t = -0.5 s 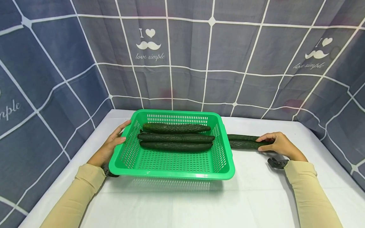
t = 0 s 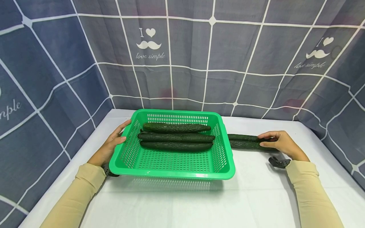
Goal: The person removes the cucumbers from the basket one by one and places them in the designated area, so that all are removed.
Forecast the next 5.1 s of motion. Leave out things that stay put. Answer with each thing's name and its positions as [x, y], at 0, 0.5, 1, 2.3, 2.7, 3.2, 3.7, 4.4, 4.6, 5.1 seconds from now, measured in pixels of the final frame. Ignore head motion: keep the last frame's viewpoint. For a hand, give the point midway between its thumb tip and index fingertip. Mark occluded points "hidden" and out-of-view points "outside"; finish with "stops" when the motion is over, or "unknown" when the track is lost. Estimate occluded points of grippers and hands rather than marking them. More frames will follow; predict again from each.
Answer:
right hand: [260, 142] [260, 137] [258, 135] [241, 142] [233, 143] [223, 136] [208, 128] [194, 117] [190, 116] [184, 113]

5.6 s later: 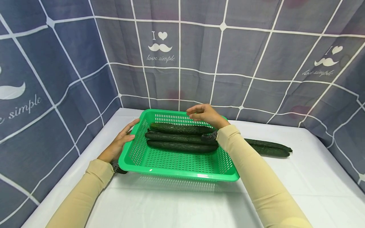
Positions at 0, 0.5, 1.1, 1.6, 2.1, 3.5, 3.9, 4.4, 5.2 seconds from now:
bumpy green cucumber with a lighter tip: [183, 129] [183, 129] [183, 129] [182, 130] [182, 130] [183, 128] [183, 128] [184, 121] [191, 120]
right hand: [187, 115] [186, 121] [187, 125] [186, 129] [186, 131] [187, 128] [187, 128] [191, 123] [205, 122]

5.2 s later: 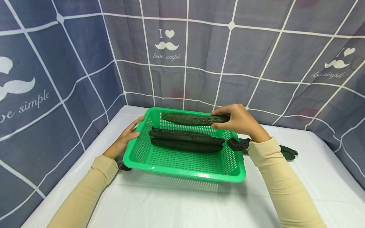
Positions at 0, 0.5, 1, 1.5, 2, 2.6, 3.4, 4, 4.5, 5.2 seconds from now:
bumpy green cucumber with a lighter tip: [196, 120] [209, 123] [221, 130] [230, 137] [241, 142] [253, 146] [264, 148] [273, 150] [272, 155] [269, 159]
right hand: [211, 122] [225, 126] [236, 134] [246, 142] [256, 147] [266, 151] [278, 153] [286, 157] [281, 160] [272, 162]

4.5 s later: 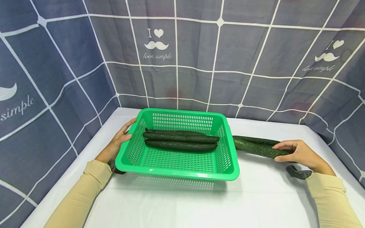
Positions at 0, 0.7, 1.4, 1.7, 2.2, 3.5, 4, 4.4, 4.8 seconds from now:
bumpy green cucumber with a lighter tip: [266, 151] [263, 155] [263, 156] [263, 155] [263, 155] [263, 165] stops
right hand: [276, 156] [266, 158] [266, 159] [265, 158] [266, 157] [257, 138] [243, 135] [234, 132] [222, 130]

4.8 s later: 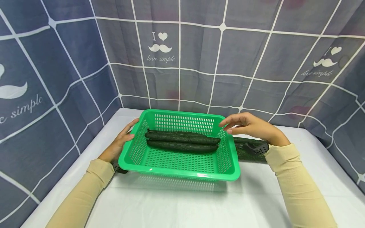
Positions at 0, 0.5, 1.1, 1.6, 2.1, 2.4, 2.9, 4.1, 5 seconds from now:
right hand: [223, 131] [204, 132] [194, 127] [189, 125] [185, 126] [187, 129] [187, 135] [185, 140] [183, 133]

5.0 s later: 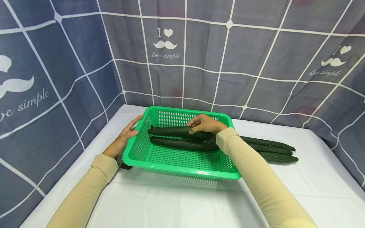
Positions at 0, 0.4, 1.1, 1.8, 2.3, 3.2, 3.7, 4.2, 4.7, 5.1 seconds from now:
long slender dark cucumber: [185, 132] [185, 128] [184, 122] [190, 116] [201, 119] [226, 124] [235, 131] [245, 137] [253, 140] [260, 143]
right hand: [187, 131] [187, 128] [189, 122] [199, 115] [211, 119] [234, 125] [244, 132] [254, 137] [263, 141] [269, 144]

